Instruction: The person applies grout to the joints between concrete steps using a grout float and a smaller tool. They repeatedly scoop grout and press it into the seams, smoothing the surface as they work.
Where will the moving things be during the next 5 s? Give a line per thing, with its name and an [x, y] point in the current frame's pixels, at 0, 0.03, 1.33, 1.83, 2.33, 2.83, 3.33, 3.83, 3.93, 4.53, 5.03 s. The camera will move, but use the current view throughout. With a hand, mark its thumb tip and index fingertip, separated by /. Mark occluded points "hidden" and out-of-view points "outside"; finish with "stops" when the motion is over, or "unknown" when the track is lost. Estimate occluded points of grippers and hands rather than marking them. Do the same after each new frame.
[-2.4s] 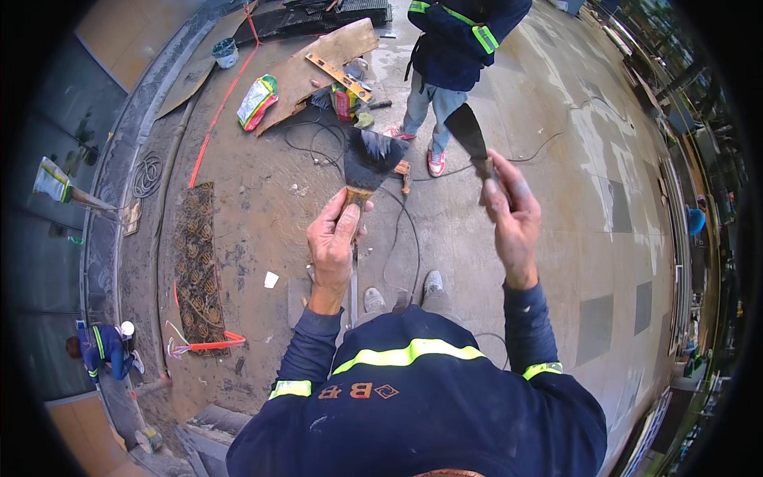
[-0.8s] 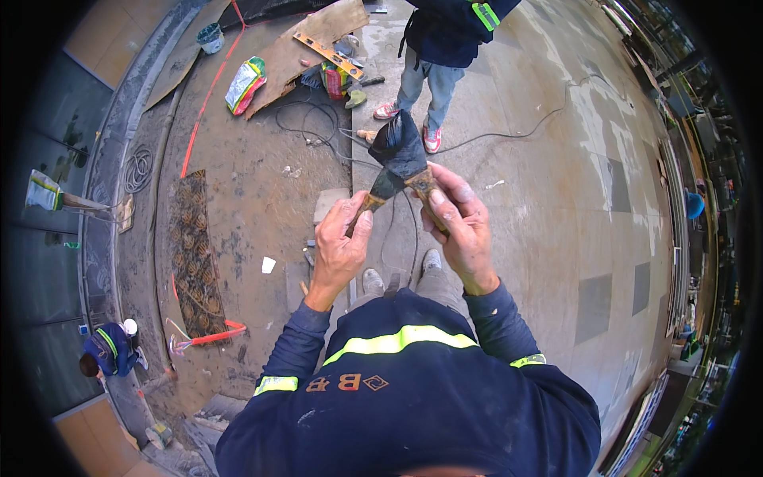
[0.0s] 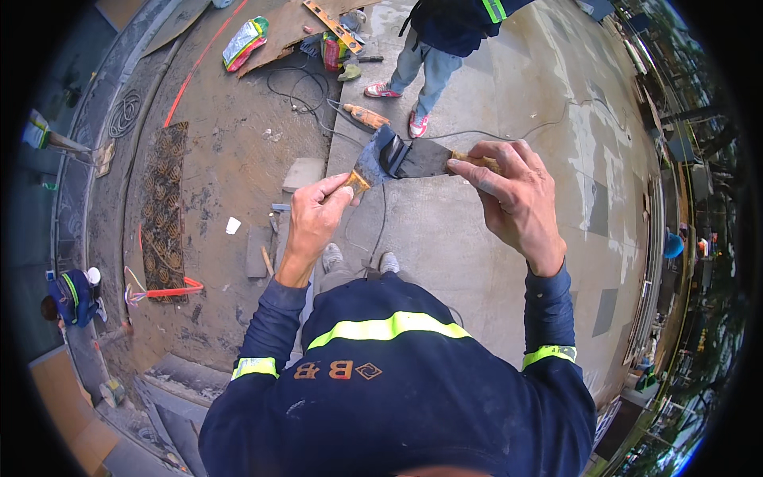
wide putty knife with wooden handle: [367, 171] [372, 171] [421, 152] [427, 180] [422, 203] [377, 152] [414, 198] [366, 207] [340, 192] [298, 170] [304, 184]
narrow putty knife with wooden handle: [444, 160] [451, 155] [468, 176] [500, 159] [484, 153] [443, 170] [494, 167] [448, 136] [429, 132] [369, 162] [339, 216]
left hand: [344, 187]/[350, 174] [351, 191]/[355, 177] [427, 182]/[411, 159] [414, 208]/[406, 188] [405, 231]/[409, 206] [393, 189]/[375, 166] [399, 225]/[393, 209] [350, 227]/[358, 209] [326, 212]/[326, 198] [286, 186]/[284, 177] [311, 196]/[305, 188]
right hand: [485, 175]/[454, 154] [491, 178]/[460, 158] [488, 201]/[473, 177] [519, 185]/[516, 154] [503, 161]/[499, 151] [467, 195]/[445, 169] [516, 189]/[506, 157] [471, 152]/[456, 138] [450, 152]/[435, 132] [393, 176]/[370, 162] [339, 222]/[338, 215]

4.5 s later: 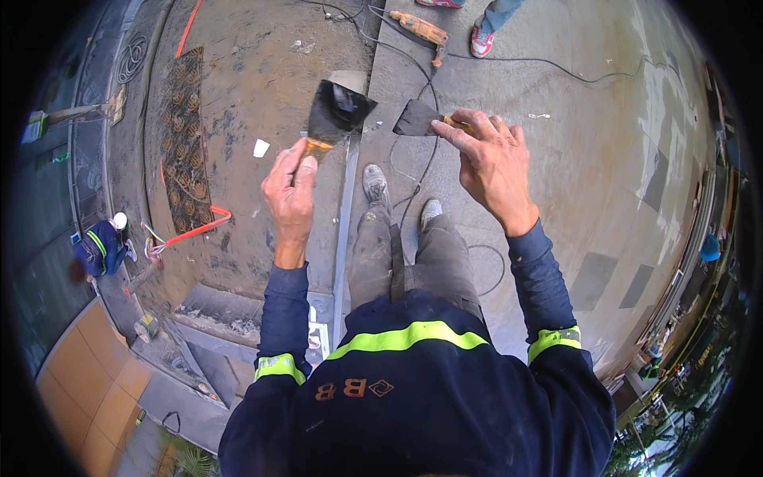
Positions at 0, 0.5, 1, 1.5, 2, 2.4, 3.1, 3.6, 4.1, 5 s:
wide putty knife with wooden handle: [325, 131] [340, 127] [351, 154] [352, 152] [355, 151] [357, 151] [358, 151] [358, 153] stops
narrow putty knife with wooden handle: [436, 123] [384, 150] [363, 149] stops
left hand: [308, 159]/[306, 141] [349, 142]/[341, 130] [355, 162]/[349, 150] [355, 157]/[351, 149] [358, 157]/[352, 149] [360, 157]/[353, 150] [360, 157]/[357, 150] [361, 158]/[355, 150] [363, 157]/[358, 150] [368, 158]/[361, 151]
right hand: [470, 148]/[439, 123] [383, 157]/[383, 149] [360, 153]/[364, 148] [362, 151]/[366, 148] [359, 152]/[363, 148] [358, 151]/[361, 146] [358, 151]/[361, 147] [359, 150]/[362, 146] [357, 152]/[359, 148] [363, 146]/[364, 144]

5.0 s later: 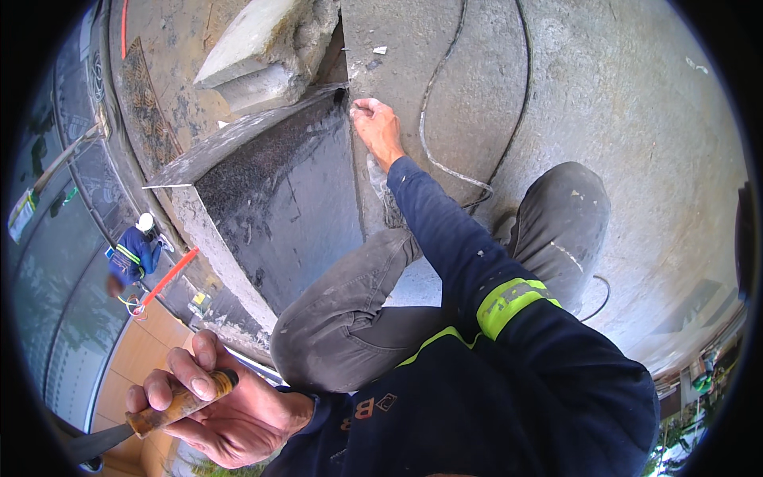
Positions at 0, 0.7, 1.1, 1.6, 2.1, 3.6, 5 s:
wide putty knife with wooden handle: [143, 422] [146, 426] [190, 227] [211, 242] [187, 285] [180, 325] [209, 264]
narrow putty knife with wooden handle: [351, 107] [344, 119] [346, 83] [266, 182] [369, 103] [348, 104] [299, 194]
left hand: [163, 430]/[136, 398] [171, 438]/[130, 399] [194, 281]/[184, 251] [219, 290]/[205, 267] [202, 339]/[183, 299] [201, 365]/[188, 321] [223, 309]/[205, 286]
right hand: [354, 111]/[358, 104] [350, 134]/[350, 124] [384, 103]/[352, 75] [363, 183]/[264, 197] [366, 118]/[367, 96] [354, 114]/[355, 103] [362, 205]/[293, 203]

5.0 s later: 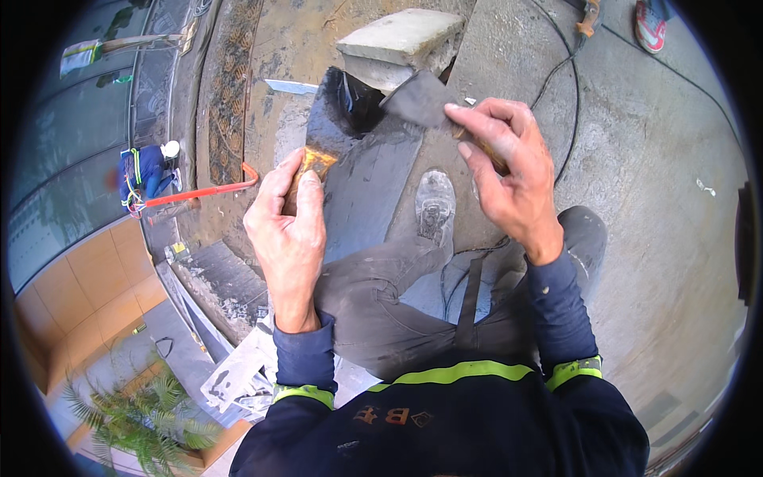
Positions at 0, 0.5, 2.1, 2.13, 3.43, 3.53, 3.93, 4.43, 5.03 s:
wide putty knife with wooden handle: [327, 141] [292, 122] [296, 145] [296, 145] [298, 142] [299, 142] [300, 144] [302, 140] [311, 135]
narrow putty knife with wooden handle: [451, 119] [454, 110] [428, 136] [427, 134] [417, 131] [412, 131] [401, 135] [417, 128] [418, 145]
left hand: [310, 180]/[301, 158] [283, 164]/[271, 143] [287, 182]/[280, 153] [287, 182]/[280, 153] [289, 181]/[285, 152] [289, 181]/[287, 152] [293, 179]/[287, 150] [295, 177]/[286, 146] [301, 171]/[289, 146]
right hand: [473, 149]/[455, 116] [473, 136]/[461, 105] [427, 152]/[431, 139] [426, 150]/[430, 137] [409, 146]/[420, 126] [402, 144]/[414, 125] [393, 152]/[404, 131] [413, 142]/[419, 128] [415, 155]/[417, 135]

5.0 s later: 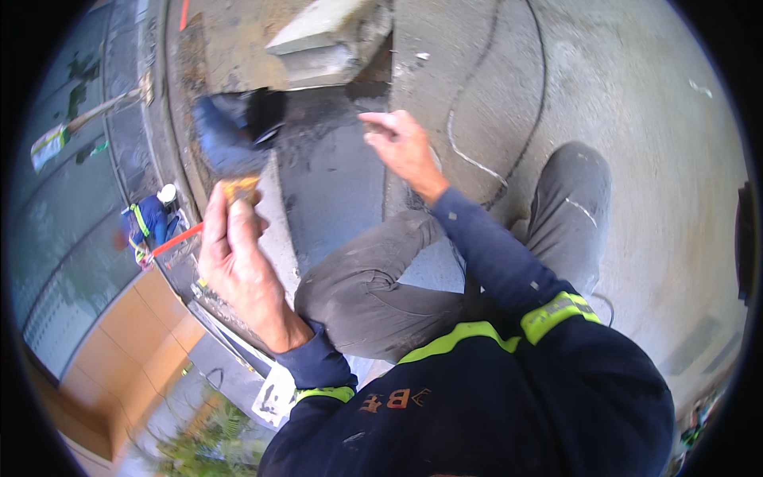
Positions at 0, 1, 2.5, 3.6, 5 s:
wide putty knife with wooden handle: [238, 165] [254, 166] [214, 186] [223, 150] [224, 157]
narrow putty knife with wooden handle: [370, 124] [443, 90] [331, 17] [367, 14] outside
left hand: [238, 203]/[225, 181] [247, 207]/[233, 188] [221, 230]/[211, 212] [224, 196]/[219, 177] [221, 200]/[223, 171]
right hand: [369, 135]/[365, 114] [437, 106]/[457, 86] [349, 14]/[329, 15] [395, 22]/[373, 6] [367, 8]/outside

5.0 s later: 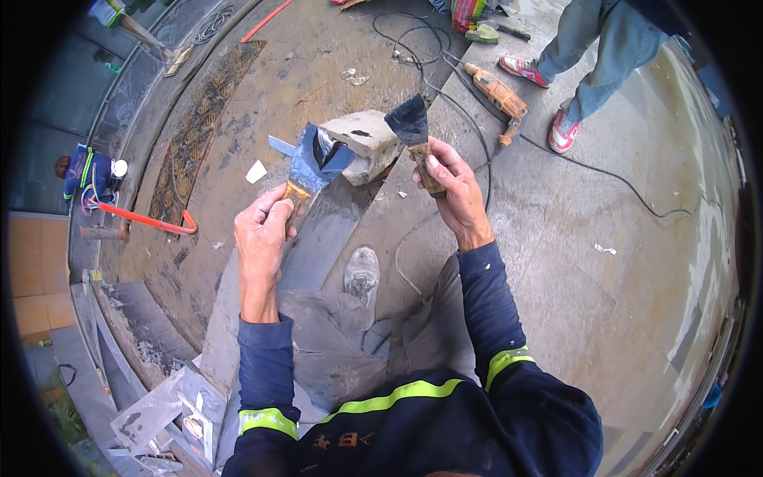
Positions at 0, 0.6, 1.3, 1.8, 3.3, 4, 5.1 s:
wide putty knife with wooden handle: [305, 179] [320, 189] [253, 176] [258, 156] [156, 235] [122, 69] outside
narrow putty knife with wooden handle: [417, 144] [427, 145] [400, 143] [409, 129] [328, 102] [417, 18] outside
left hand: [286, 201]/[290, 186] [298, 208]/[308, 195] [242, 199]/[247, 184] [256, 186]/[258, 177] [177, 251]/[164, 244] [119, 67]/[119, 91] outside
right hand: [431, 161]/[423, 140] [435, 166]/[427, 135] [406, 158]/[406, 141] [404, 139]/[409, 121] [334, 122]/[335, 101] [402, 5]/[414, 24] outside

